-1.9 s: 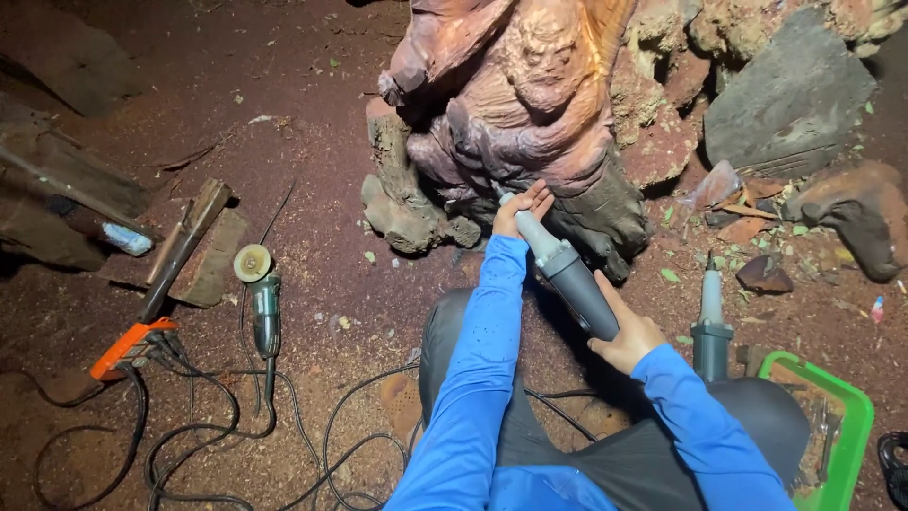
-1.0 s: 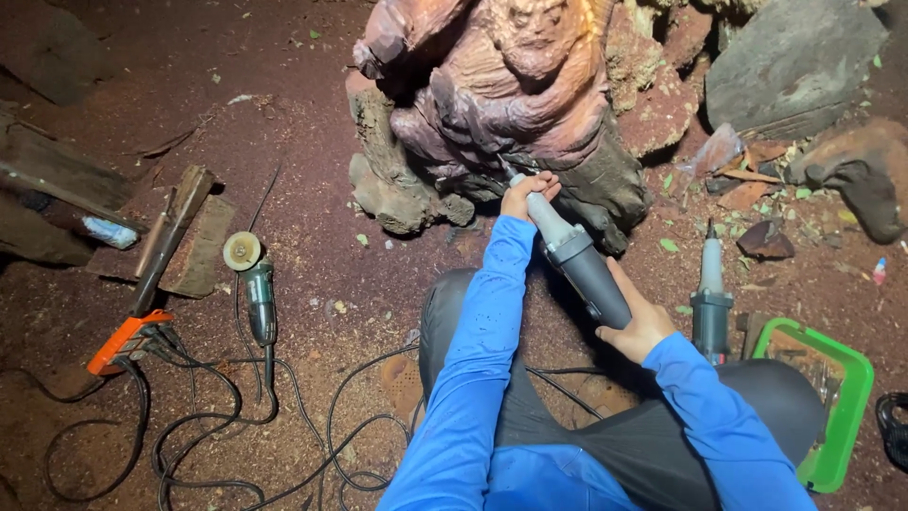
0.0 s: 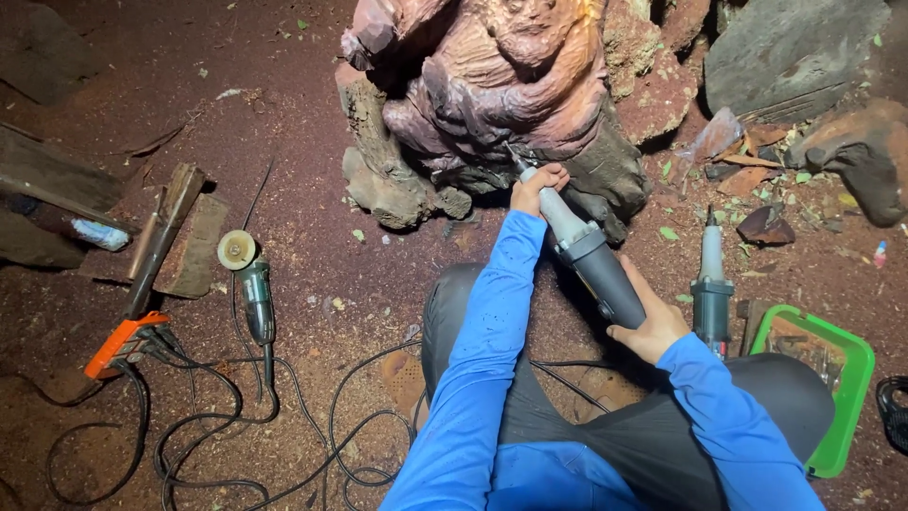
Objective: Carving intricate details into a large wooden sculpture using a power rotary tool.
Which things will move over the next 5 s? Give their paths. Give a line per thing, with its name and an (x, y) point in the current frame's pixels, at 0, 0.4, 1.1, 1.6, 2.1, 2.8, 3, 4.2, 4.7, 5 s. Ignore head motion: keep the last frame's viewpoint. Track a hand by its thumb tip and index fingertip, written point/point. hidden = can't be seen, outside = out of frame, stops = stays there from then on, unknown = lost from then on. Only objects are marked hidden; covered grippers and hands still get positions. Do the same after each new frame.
gray and black rotary die grinder: (586, 251) (585, 252) (587, 250) (583, 251) (601, 253) (604, 241) (605, 241) (610, 244) (601, 233) (594, 233)
left hand: (556, 178)/(555, 165) (551, 175)/(551, 166) (554, 172)/(553, 164) (552, 171)/(548, 169) (568, 171)/(567, 170) (549, 165)/(551, 162) (550, 163)/(549, 163) (557, 159)/(579, 142) (551, 144)/(558, 137) (559, 142)/(555, 143)
right hand: (602, 330)/(621, 254) (601, 327)/(617, 250) (598, 325)/(618, 248) (596, 323)/(615, 248) (611, 337)/(633, 253) (664, 334)/(651, 266) (664, 336)/(652, 266) (664, 344)/(655, 269) (651, 334)/(647, 260) (623, 329)/(631, 265)

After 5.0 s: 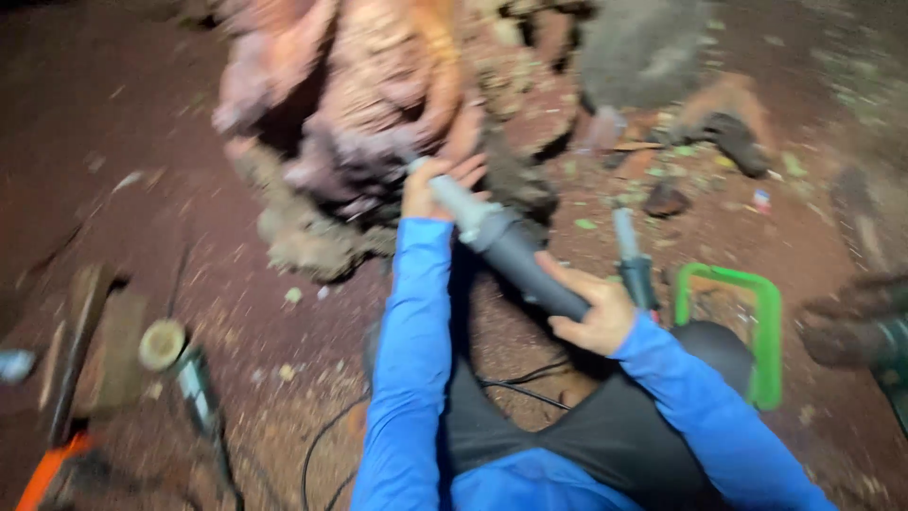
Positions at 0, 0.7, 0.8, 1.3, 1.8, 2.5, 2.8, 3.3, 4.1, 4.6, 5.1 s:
gray and black rotary die grinder: (499, 238) (503, 251) (509, 252) (535, 267) (517, 279) (503, 283) (496, 282) (491, 281) (506, 279) (503, 280) (484, 282)
left hand: (446, 161)/(445, 162) (454, 162)/(450, 176) (451, 171)/(459, 168) (478, 196)/(473, 203) (482, 214)/(480, 216) (471, 210)/(468, 193) (465, 202)/(462, 194) (457, 210)/(457, 198) (491, 191)/(484, 185) (480, 201)/(480, 190) (484, 191)/(475, 190)
right hand: (547, 322)/(536, 262) (553, 333)/(545, 272) (567, 334)/(556, 269) (590, 360)/(585, 278) (547, 365)/(554, 288) (512, 361)/(528, 295) (504, 353)/(517, 294) (505, 353)/(513, 294) (517, 354)/(524, 304) (516, 354)/(525, 303) (478, 363)/(491, 318)

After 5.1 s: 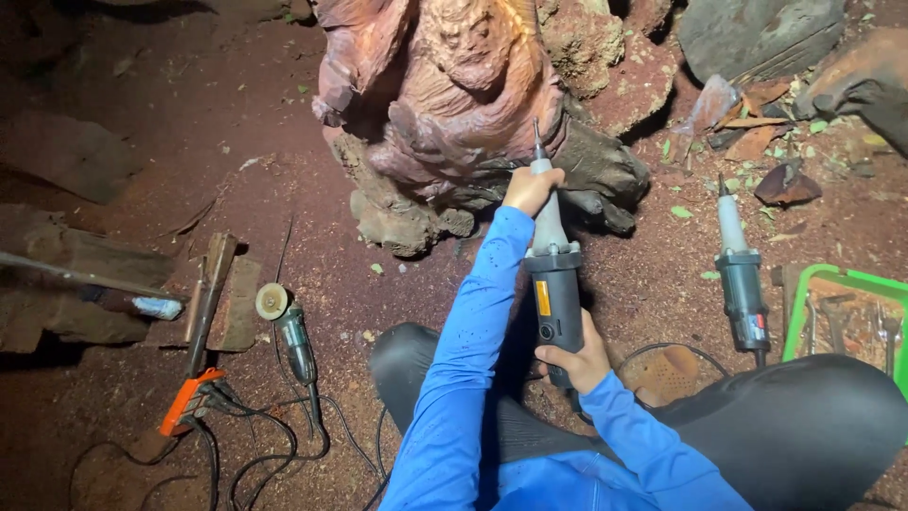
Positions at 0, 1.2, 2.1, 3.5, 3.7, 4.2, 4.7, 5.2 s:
gray and black rotary die grinder: (553, 273) (592, 247) (576, 239) (616, 229) (614, 233) (618, 235) (607, 236) (594, 282)
left hand: (563, 179)/(555, 178) (574, 158)/(561, 161) (557, 151)/(550, 154) (577, 144)/(560, 149) (573, 153)/(564, 153) (573, 157)/(568, 154) (563, 163)/(569, 151) (596, 186)/(597, 177)
right hand: (538, 353)/(557, 310) (596, 332)/(617, 268) (585, 322)/(601, 267) (651, 315)/(651, 255) (653, 317)/(652, 258) (656, 321)/(654, 257) (637, 320)/(639, 250) (602, 379)/(596, 327)

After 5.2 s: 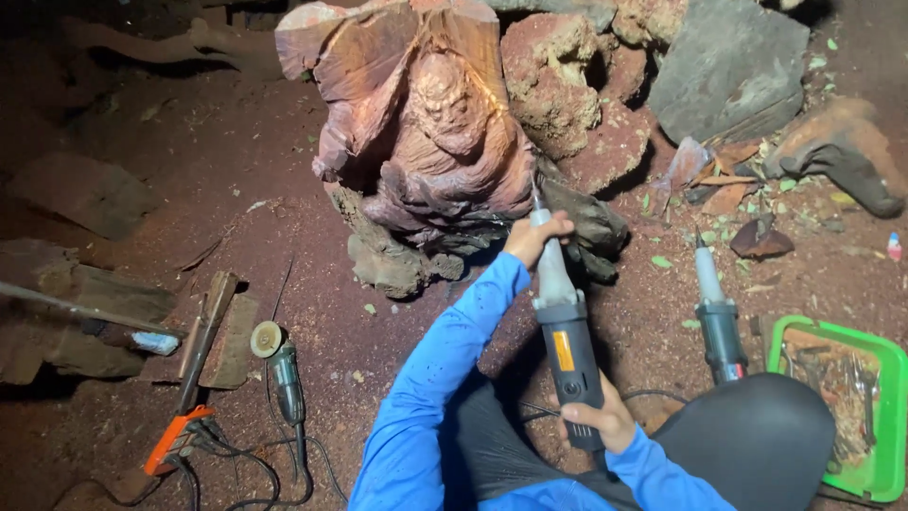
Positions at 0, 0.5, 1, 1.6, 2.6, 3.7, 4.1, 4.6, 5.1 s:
gray and black rotary die grinder: (562, 319) (549, 312) (549, 314) (551, 314) (547, 314) (552, 316) (546, 315) (541, 313) (539, 308)
left hand: (563, 229)/(565, 220) (541, 222)/(545, 221) (540, 227)/(542, 233) (546, 226)/(542, 221) (535, 228)/(533, 223) (540, 233)/(535, 221) (532, 238)/(530, 221) (521, 238)/(523, 228) (514, 234)/(512, 231)
right hand: (569, 416)/(565, 364) (559, 401)/(553, 356) (558, 404)/(557, 350) (554, 396)/(557, 361) (556, 395)/(558, 356) (558, 394)/(559, 354) (554, 393)/(556, 354) (560, 388)/(560, 342) (553, 380)/(556, 333)

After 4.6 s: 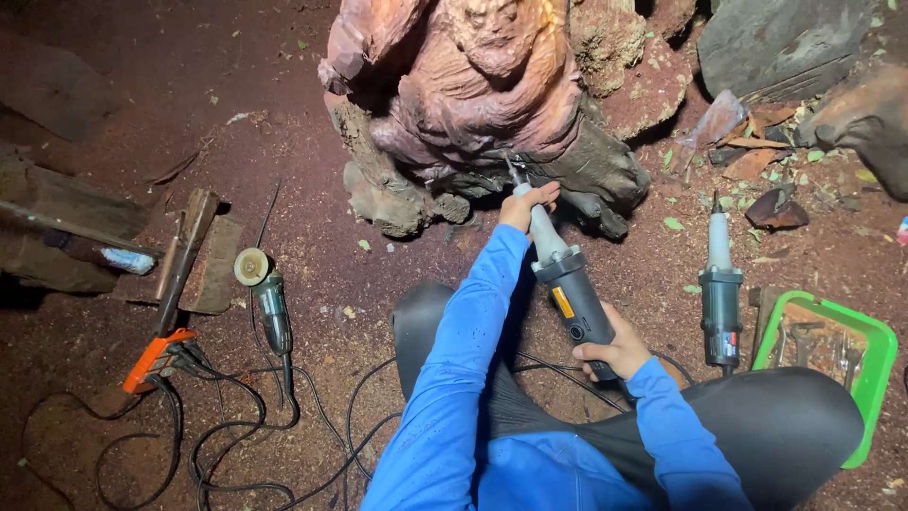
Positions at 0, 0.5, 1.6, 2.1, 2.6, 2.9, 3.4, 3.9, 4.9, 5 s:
gray and black rotary die grinder: (562, 274) (559, 268) (549, 262) (565, 257) (572, 249) (574, 249) (572, 250) (559, 249) (524, 240) (524, 240)
left hand: (548, 192)/(549, 181) (540, 187)/(535, 184) (524, 192)/(529, 186) (534, 181)/(540, 175) (532, 177)/(533, 174) (535, 177)/(540, 167) (530, 182)/(533, 178) (500, 178)/(510, 153) (476, 164)/(486, 138) (475, 163)/(486, 138)
right hand: (577, 350)/(580, 305) (570, 342)/(575, 296) (564, 332)/(572, 286) (578, 333)/(598, 260) (593, 328)/(598, 252) (596, 329)/(600, 253) (598, 330)/(600, 253) (594, 337)/(586, 252) (559, 324)/(557, 244) (559, 324)/(557, 244)

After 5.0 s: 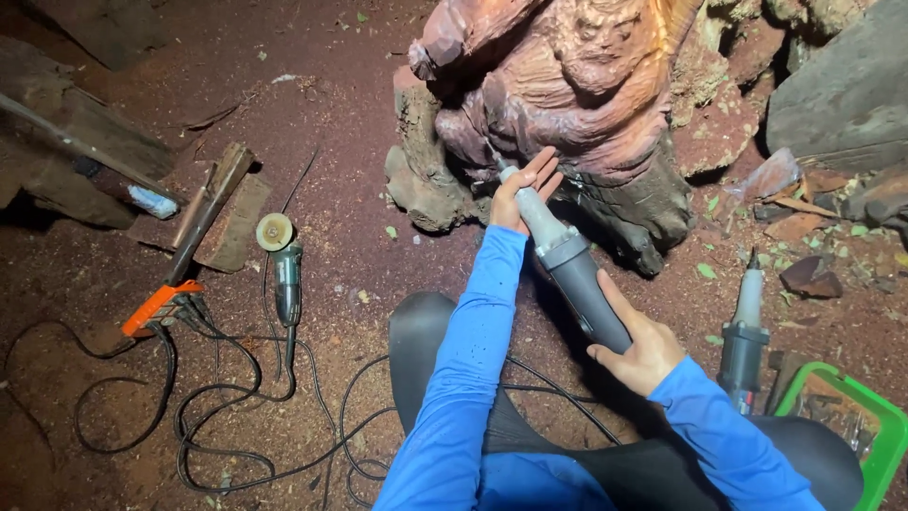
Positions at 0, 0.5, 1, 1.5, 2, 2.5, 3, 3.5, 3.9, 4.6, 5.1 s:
gray and black rotary die grinder: (567, 260) (564, 258) (555, 256) (546, 265) (497, 257) (495, 254) (497, 251) (493, 285) (485, 299) (479, 266) (479, 264)
left hand: (531, 172)/(545, 148) (530, 171)/(546, 148) (524, 169)/(531, 171) (518, 177)/(520, 170) (497, 167)/(493, 169) (499, 163)/(494, 162) (501, 162)/(492, 162) (493, 201)/(497, 197) (477, 205)/(469, 212) (489, 174)/(485, 162) (488, 178)/(490, 161)
right hand: (589, 352)/(603, 272) (583, 352)/(598, 270) (571, 351)/(590, 271) (562, 357)/(579, 277) (487, 339)/(528, 273) (485, 335)/(525, 270) (489, 338)/(530, 268) (496, 374)/(508, 308) (493, 373)/(498, 351) (470, 340)/(483, 321) (467, 338)/(480, 317)

